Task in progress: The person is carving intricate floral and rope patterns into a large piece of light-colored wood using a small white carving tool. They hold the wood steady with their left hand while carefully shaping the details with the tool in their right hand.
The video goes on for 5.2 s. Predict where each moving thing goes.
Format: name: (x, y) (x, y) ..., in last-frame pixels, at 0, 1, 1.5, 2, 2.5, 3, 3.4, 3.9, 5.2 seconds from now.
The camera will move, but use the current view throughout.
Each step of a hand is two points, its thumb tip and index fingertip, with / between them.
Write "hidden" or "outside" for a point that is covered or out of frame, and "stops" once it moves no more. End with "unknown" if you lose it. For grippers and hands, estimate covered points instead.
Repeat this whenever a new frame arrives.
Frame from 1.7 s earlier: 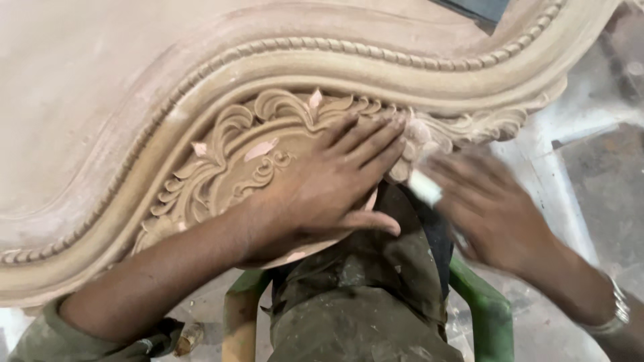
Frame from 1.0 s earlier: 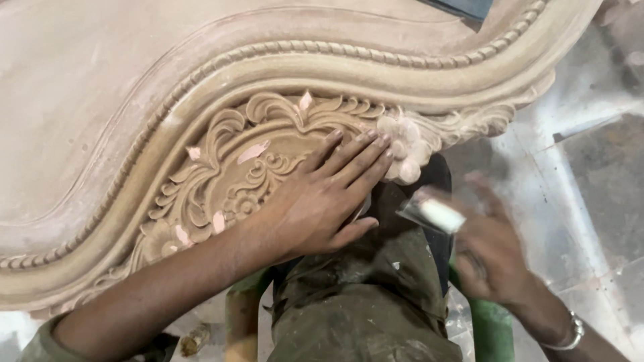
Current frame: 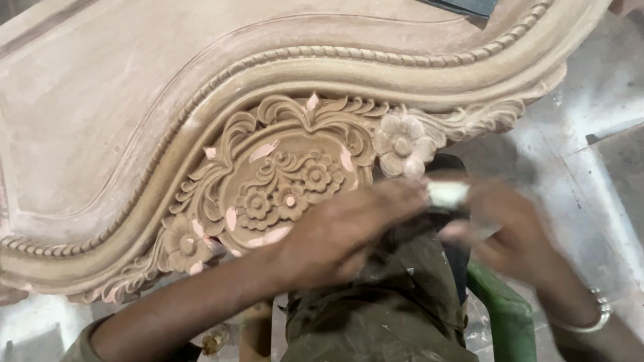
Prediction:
small folded gray sandpaper piece: (441, 201) (379, 199) (377, 191) (365, 187) (362, 168) (363, 173) (375, 171) (426, 150) (416, 157)
left hand: (395, 214)/(428, 189) (356, 214)/(379, 180) (372, 208)/(382, 179) (365, 211)/(388, 176) (345, 188)/(367, 163) (350, 177)/(370, 153) (350, 187)/(374, 154) (401, 147)/(405, 142) (392, 187)/(379, 131)
right hand: (450, 213)/(455, 209) (404, 88)/(419, 82) (397, 92)/(411, 81) (397, 90)/(414, 79) (398, 83)/(411, 74) (403, 86)/(417, 76) (408, 84)/(421, 79) (426, 134)/(420, 92) (449, 157)/(437, 151)

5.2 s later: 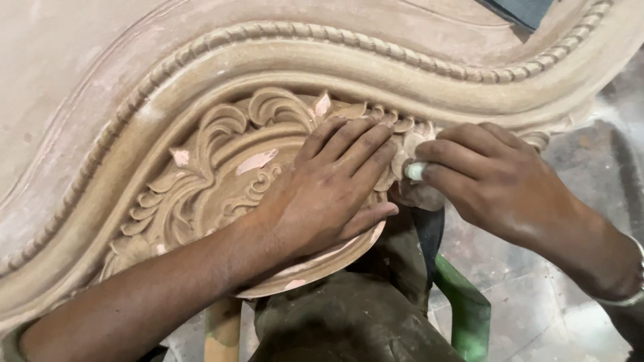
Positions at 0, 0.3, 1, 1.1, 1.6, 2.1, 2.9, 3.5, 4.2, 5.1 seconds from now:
small folded gray sandpaper piece: (411, 173) (418, 181) (439, 202) (442, 206) (442, 182) (434, 164) (422, 160) (423, 175) (402, 181) hidden
left hand: (394, 213)/(385, 142) (393, 215)/(386, 142) (399, 220)/(402, 153) (397, 226)/(407, 158) (406, 227)/(411, 158) (401, 228)/(403, 166) (396, 211)/(387, 140) (399, 219)/(380, 130) (400, 239)/(382, 122) (403, 207)/(383, 129)
right hand: (445, 180)/(435, 172) (432, 178)/(435, 164) (447, 169)/(460, 167) (450, 193)/(462, 193) (441, 180)/(456, 172) (454, 145)/(455, 145) (428, 158)/(440, 152) (426, 175)/(440, 170) (425, 181)/(432, 176) (437, 220)/(428, 206)

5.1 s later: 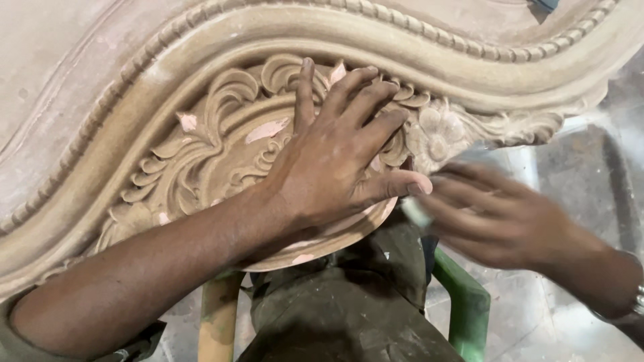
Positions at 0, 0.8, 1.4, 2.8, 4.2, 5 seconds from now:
small folded gray sandpaper piece: hidden (479, 158) (473, 176) (474, 88) (400, 58) (280, 87)
left hand: (414, 187)/(393, 110) (414, 239)/(418, 132) (345, 160)/(332, 69) (370, 177)/(369, 88) (316, 144)/(286, 61) (272, 126)/(251, 97)
right hand: (436, 206)/(430, 192) (486, 158)/(488, 156) (457, 180)/(465, 169) (450, 106)/(462, 102) (382, 69)/(412, 75) (308, 74)/(333, 79)

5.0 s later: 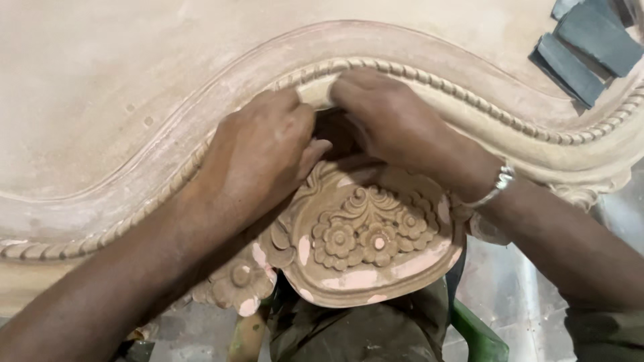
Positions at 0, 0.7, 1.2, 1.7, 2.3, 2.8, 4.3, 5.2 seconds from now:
small folded gray sandpaper piece: (328, 118) (400, 100) (326, 108) (320, 100) (372, 98) (409, 97) (480, 145) (459, 145)
left hand: (320, 150)/(302, 123) (283, 156)/(260, 157) (276, 56)/(251, 48) (270, 38)/(247, 18) (288, 51)/(263, 39) (295, 126)/(288, 124) (408, 189)/(415, 129) (413, 197)/(425, 142)
right hand: (353, 110)/(375, 116) (422, 112)/(429, 103) (319, 110)/(325, 106) (293, 113)/(292, 100) (277, 142)/(276, 141) (420, 119)/(423, 117) (473, 175)/(479, 157) (481, 154)/(474, 141)

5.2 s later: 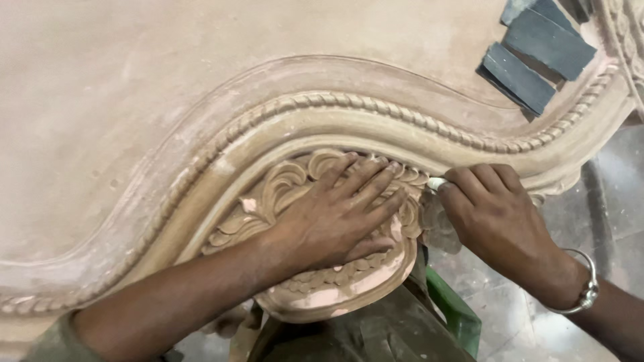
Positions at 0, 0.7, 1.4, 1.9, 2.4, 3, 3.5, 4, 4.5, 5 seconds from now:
small folded gray sandpaper piece: (434, 189) (420, 191) (415, 198) (454, 186) (437, 203) (414, 208) (446, 182) (410, 188) (406, 193) (452, 200)
left hand: (391, 245)/(401, 188) (391, 236)/(396, 182) (387, 234)/(395, 184) (431, 234)/(438, 114) (431, 116)/outside (429, 122)/(426, 18) (403, 241)/(412, 197) (394, 242)/(391, 176) (396, 242)/(391, 175) (391, 238)/(388, 175)
right hand: (454, 197)/(447, 185) (447, 205)/(428, 186) (425, 214)/(428, 204) (448, 199)/(454, 182) (438, 216)/(450, 200) (413, 221)/(424, 203) (444, 209)/(453, 173) (445, 194)/(423, 179) (417, 186)/(420, 185) (458, 196)/(460, 193)

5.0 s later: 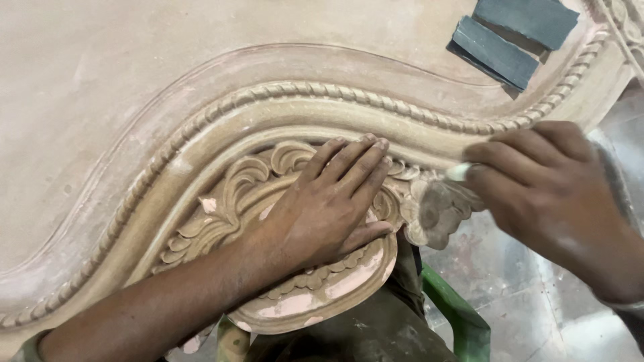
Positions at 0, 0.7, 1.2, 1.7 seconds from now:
small folded gray sandpaper piece: (455, 182) (425, 170) (426, 158) (458, 140)
right hand: (462, 177)/(463, 173) (440, 168)/(454, 169) (425, 158)/(441, 155) (423, 132)/(442, 141)

